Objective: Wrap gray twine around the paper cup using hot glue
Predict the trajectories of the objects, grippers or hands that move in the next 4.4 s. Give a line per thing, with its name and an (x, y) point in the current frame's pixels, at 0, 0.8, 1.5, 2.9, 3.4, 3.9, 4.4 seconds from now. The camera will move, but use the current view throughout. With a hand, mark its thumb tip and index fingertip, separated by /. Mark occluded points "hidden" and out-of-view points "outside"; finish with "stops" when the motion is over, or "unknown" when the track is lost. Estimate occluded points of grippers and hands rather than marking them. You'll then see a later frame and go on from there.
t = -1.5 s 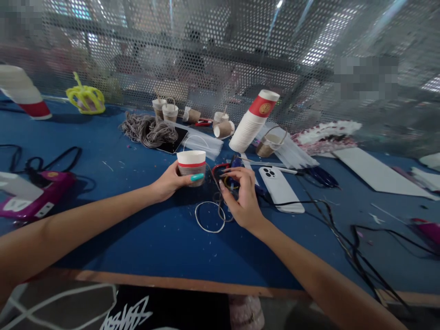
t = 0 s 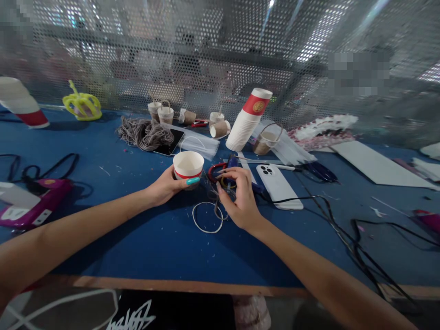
twine-wrapped paper cup with red band: (188, 170) (187, 173) (188, 171) (202, 182) (204, 180) (198, 180) (196, 179)
left hand: (197, 182)/(194, 164) (192, 185)/(197, 168) (194, 176)/(195, 168) (192, 177)/(204, 179) (198, 185)/(198, 168) (206, 197)/(197, 166) (205, 196)/(201, 170)
right hand: (220, 186)/(221, 178) (221, 186)/(221, 178) (220, 187)/(221, 178) (205, 199)/(219, 165) (206, 196)/(225, 163) (204, 198)/(216, 167) (202, 205)/(212, 166)

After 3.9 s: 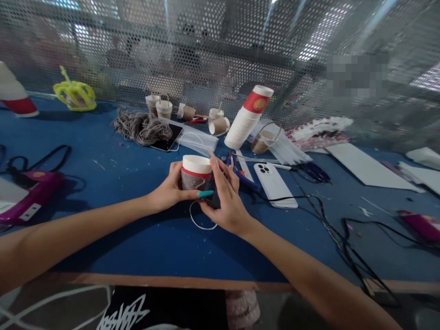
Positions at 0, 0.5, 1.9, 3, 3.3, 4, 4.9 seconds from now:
right hand: (202, 194)/(216, 164) (200, 202)/(211, 162) (224, 187)/(234, 193) (222, 188)/(233, 196) (222, 187)/(233, 197) unknown

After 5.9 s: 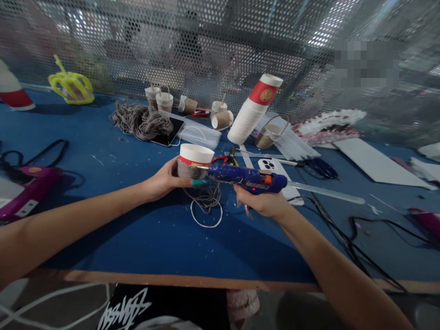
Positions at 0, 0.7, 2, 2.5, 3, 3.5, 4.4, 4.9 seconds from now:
twine-wrapped paper cup with red band: (194, 163) (192, 164) (193, 163) (193, 161) (190, 161) (185, 155) (191, 157) (198, 159)
blue hot glue gun: (250, 178) hidden (254, 179) (255, 177) (255, 177) (259, 170) (242, 170) (242, 170)
left hand: (198, 183)/(198, 160) (195, 185)/(198, 161) (193, 186)/(201, 164) (192, 183)/(200, 162) (192, 182)/(200, 163) (193, 175)/(192, 155) (204, 180)/(198, 155) (209, 179)/(199, 157)

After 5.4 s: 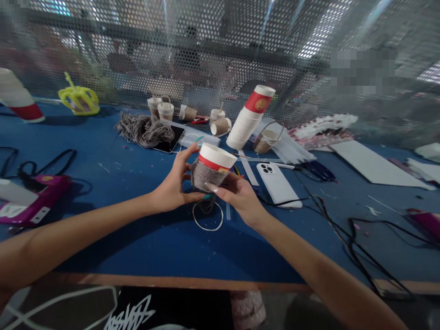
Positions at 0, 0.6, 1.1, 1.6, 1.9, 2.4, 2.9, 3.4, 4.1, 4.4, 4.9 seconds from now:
twine-wrapped paper cup with red band: (212, 170) (211, 166) (207, 171) (205, 165) (202, 165) (199, 170) (203, 177) (205, 179) (206, 183) stops
loose strand of gray twine: (206, 204) (206, 204) (206, 204) (206, 204) (205, 204) (209, 203) (215, 200) (222, 199) stops
left hand: (207, 196)/(195, 142) (203, 212)/(196, 140) (199, 205)/(201, 143) (196, 185)/(195, 144) (194, 181)/(194, 146) (187, 184)/(196, 152) (191, 188)/(196, 159) (192, 193)/(197, 162) (195, 197)/(205, 173) stops
right hand: (208, 187)/(208, 175) (217, 179)/(208, 174) (210, 184)/(202, 179) (212, 179)/(205, 176) (198, 194)/(199, 186) (229, 182)/(220, 189) (225, 173)/(228, 186) stops

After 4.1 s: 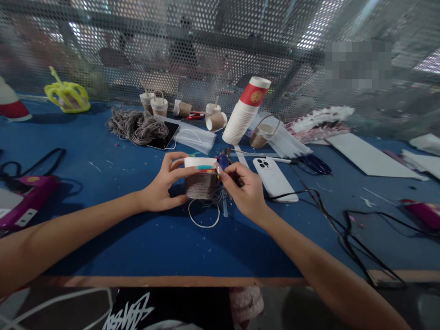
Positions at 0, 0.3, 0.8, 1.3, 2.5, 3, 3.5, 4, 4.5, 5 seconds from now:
twine-wrapped paper cup with red band: (200, 179) (200, 179) (200, 179) (201, 183) (202, 182) (199, 188) (199, 187) (198, 182) (200, 180) (201, 180)
left hand: (189, 193)/(198, 169) (189, 194)/(202, 170) (189, 196)/(199, 168) (190, 200)/(202, 175) (189, 201)/(199, 168) (186, 202)/(196, 163) (187, 202)/(201, 177) (189, 203)/(190, 160) (194, 201)/(179, 170) (192, 198)/(177, 173)
right hand: (218, 171)/(225, 181) (218, 171)/(225, 182) (219, 170)/(225, 182) (222, 171)/(226, 183) (222, 176)/(221, 181) (221, 179)/(220, 183) (220, 181)/(220, 184) (204, 207)/(223, 164) (208, 201)/(215, 172) (207, 201)/(214, 176)

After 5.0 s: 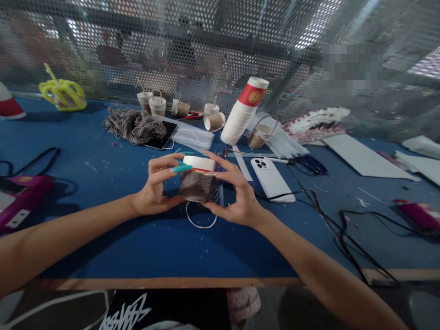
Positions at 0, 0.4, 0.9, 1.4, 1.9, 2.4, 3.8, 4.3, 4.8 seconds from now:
left hand: (190, 198)/(174, 173) (189, 199)/(174, 174) (189, 198)/(176, 174) (189, 197)/(181, 173) (190, 198)/(183, 176) (191, 201)/(186, 161) (190, 205)/(178, 168) stops
right hand: (205, 201)/(212, 176) (205, 201)/(213, 176) (204, 201)/(214, 177) (203, 202)/(213, 179) (202, 203)/(211, 179) (200, 204)/(219, 171) (211, 190)/(207, 165) (219, 188)/(208, 163) (218, 187)/(207, 163)

